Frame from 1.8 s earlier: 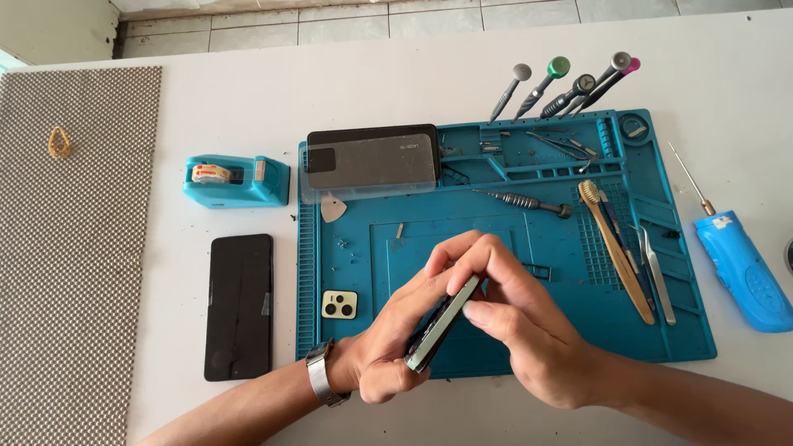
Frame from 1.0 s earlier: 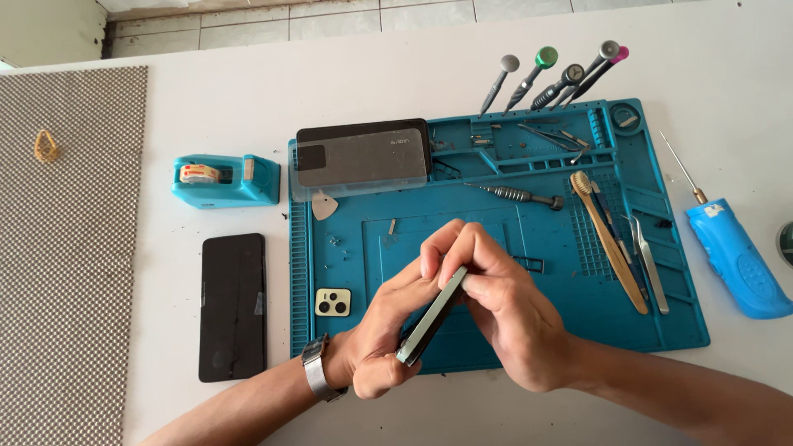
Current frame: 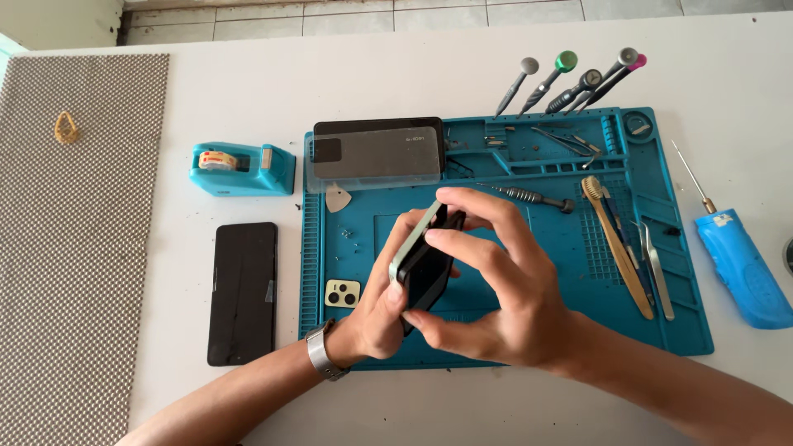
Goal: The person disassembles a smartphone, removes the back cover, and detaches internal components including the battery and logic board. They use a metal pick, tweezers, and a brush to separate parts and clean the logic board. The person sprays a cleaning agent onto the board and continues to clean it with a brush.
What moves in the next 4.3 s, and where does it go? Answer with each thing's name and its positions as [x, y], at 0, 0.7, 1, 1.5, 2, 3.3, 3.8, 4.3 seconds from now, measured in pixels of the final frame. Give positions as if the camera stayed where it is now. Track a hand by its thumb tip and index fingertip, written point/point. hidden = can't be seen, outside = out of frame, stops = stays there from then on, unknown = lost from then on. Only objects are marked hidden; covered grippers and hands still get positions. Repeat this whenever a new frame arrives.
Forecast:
phone chassis with battery and logic board: [428, 268] [442, 275] [476, 273] [471, 257] [464, 249] [391, 202] [385, 201] [407, 215]
mint-green phone midframe: [418, 254] [428, 259] [479, 273] [474, 258] [466, 249] [393, 192] [386, 199] [408, 214]
left hand: [400, 289]/[445, 220] [415, 305]/[439, 219] [417, 253]/[429, 210] [418, 231]/[492, 236] [422, 229]/[494, 233] [416, 238]/[381, 160] [359, 220]/[387, 163] [345, 205]/[433, 186]
right hand: [408, 310]/[435, 236] [430, 317]/[464, 249] [514, 248]/[514, 181] [532, 217]/[491, 186] [515, 182]/[503, 182] [449, 276]/[435, 226] [423, 296]/[451, 242] [433, 298]/[458, 251]

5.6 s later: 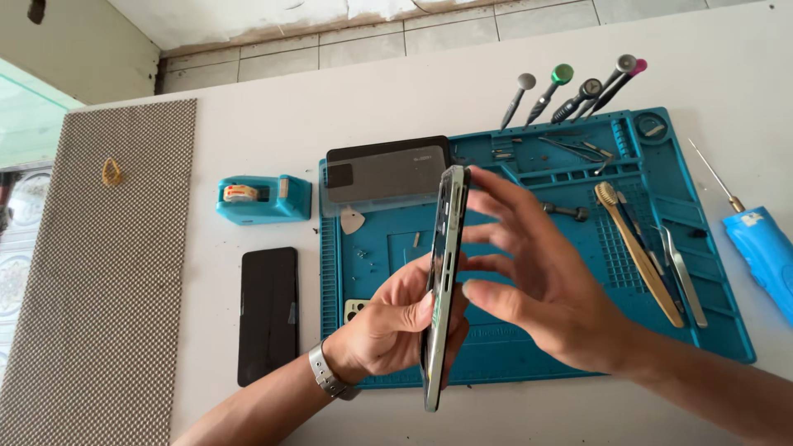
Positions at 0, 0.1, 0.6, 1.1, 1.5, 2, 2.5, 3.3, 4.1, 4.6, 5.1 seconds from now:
phone chassis with battery and logic board: [445, 282] [449, 285] [452, 274] [451, 268] [408, 238] [408, 235] [412, 234] [428, 252] [437, 266] stops
mint-green phone midframe: [444, 287] [448, 290] [454, 278] [443, 269] [407, 238] [420, 241] [431, 241] [432, 253] [451, 279] [456, 281] [449, 278]
left hand: [430, 299]/[472, 266] [434, 302]/[478, 265] [443, 289]/[470, 257] [440, 282]/[457, 254] [420, 251]/[424, 213] [362, 245]/[416, 199] [373, 243]/[415, 201] [402, 252]/[426, 217] [418, 261]/[435, 227] [430, 273]/[432, 226] [409, 288]/[436, 229]
right hand: [475, 291]/[472, 177] [470, 294]/[466, 179] [475, 289]/[468, 182] [457, 334]/[443, 200] [463, 249]/[453, 206] [469, 239]/[464, 248] [478, 226]/[473, 237] [485, 248]/[477, 262] [454, 255]/[493, 240] [456, 260]/[482, 235] [461, 256]/[464, 258]

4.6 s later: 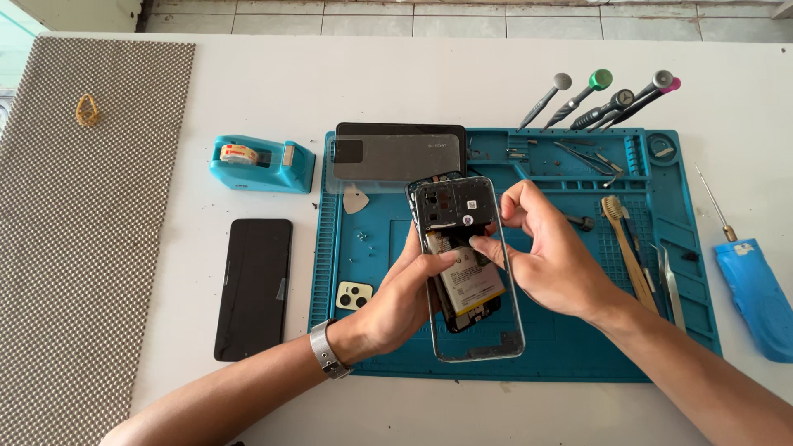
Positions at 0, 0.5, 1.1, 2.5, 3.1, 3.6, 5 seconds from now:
phone chassis with battery and logic board: [455, 253] [455, 253] [454, 252] [455, 243] [463, 255] [453, 238] [514, 229]
mint-green phone midframe: [470, 269] [462, 265] [462, 260] [402, 283] [402, 288] [404, 287] [474, 307]
left hand: [447, 257]/[449, 211] [424, 270]/[454, 214] [436, 279]/[453, 210] [413, 218]/[470, 204] [433, 229]/[479, 216] [422, 237]/[454, 232] [426, 270]/[414, 267]
right hand: [473, 248]/[502, 226] [478, 244]/[479, 247] [482, 241]/[472, 235] [547, 284]/[557, 262] [568, 306]/[574, 284] [495, 275]/[473, 268] [578, 208]/[545, 218]

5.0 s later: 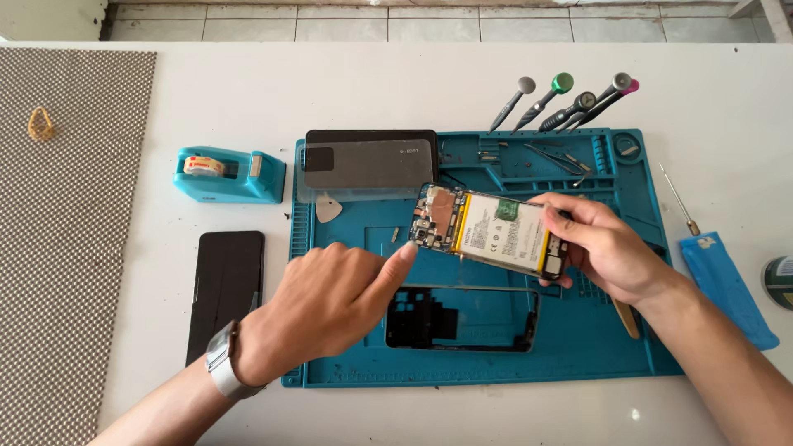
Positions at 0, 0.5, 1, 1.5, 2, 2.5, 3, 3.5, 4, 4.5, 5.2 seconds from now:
phone chassis with battery and logic board: [489, 232] [456, 245] [453, 246] stops
curved metal tweezers: [646, 266] [646, 266] [646, 266] [646, 266] [609, 257] [389, 256] [390, 249] [387, 250] [385, 251] [391, 247] [391, 210]
left hand: [401, 275]/[390, 273] [408, 290]/[400, 204] [402, 282]/[405, 211] [409, 278]/[406, 207] [415, 288]/[383, 252] [400, 310]/[382, 254] [406, 301]/[393, 246] [406, 302]/[390, 251] [406, 303]/[391, 251] [406, 303]/[392, 244] [406, 308]/[392, 238]
right hand: [548, 209]/[517, 220] [497, 226]/[480, 236] [506, 263]/[501, 209] [683, 236]/[695, 230] [622, 259]/[624, 243] [463, 253]/[431, 242] [469, 258]/[433, 245] [474, 258]/[433, 245] [476, 260]/[435, 248] [475, 247]/[438, 243] [473, 220]/[453, 203]

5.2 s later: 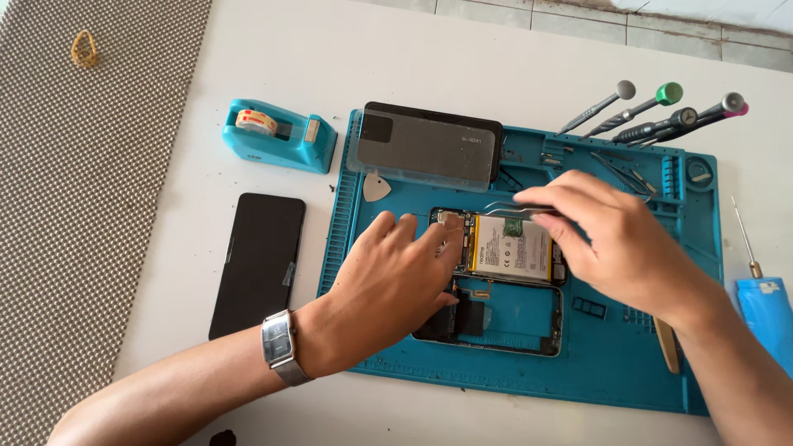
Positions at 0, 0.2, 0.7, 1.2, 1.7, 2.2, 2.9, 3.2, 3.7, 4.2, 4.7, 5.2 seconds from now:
phone chassis with battery and logic board: [498, 247] [498, 247] [498, 247] [498, 247] [498, 247] [498, 254] [491, 288] [492, 289] [496, 300] stops
mint-green phone midframe: [489, 316] [489, 316] [489, 316] [493, 316] [608, 271] [634, 221] [628, 217] stops
curved metal tweezers: [523, 208] [535, 211] [551, 246] [561, 287] [722, 239] [750, 197] [567, 307] [555, 285] [542, 288] [551, 266] [490, 266] [488, 269]
translucent phone back cover: [421, 151] [421, 151] [421, 151] [421, 151] [421, 151] [427, 170] [425, 182] stops
left hand: [447, 306]/[444, 230] [448, 306]/[446, 224] [440, 345]/[385, 293] [433, 322]/[387, 324] [472, 313]/[444, 267] [476, 295]/[484, 210] [464, 332]/[489, 262] [466, 340]/[482, 257] [475, 344]/[490, 259] [482, 356]/[499, 320] [499, 438]/[512, 348] [501, 438]/[514, 348]
right hand: [538, 225]/[520, 203] [546, 228]/[536, 204] [523, 301]/[545, 243] [561, 300]/[588, 304] [714, 269]/[717, 263] [741, 223]/[757, 220] [563, 324]/[528, 277] [530, 329]/[524, 251] [518, 331]/[549, 284] [526, 294]/[565, 272] [498, 289]/[491, 264] [508, 289]/[492, 264]

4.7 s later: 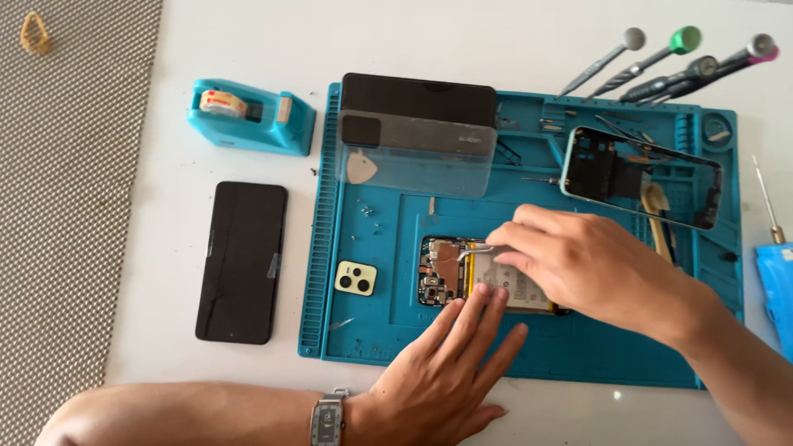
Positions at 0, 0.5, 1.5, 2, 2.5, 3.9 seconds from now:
right hand: [500, 273]/[493, 245] [512, 270]/[494, 244] [507, 262]/[490, 250] [508, 257]/[498, 241] [506, 249]/[495, 233] [501, 259]/[495, 248]

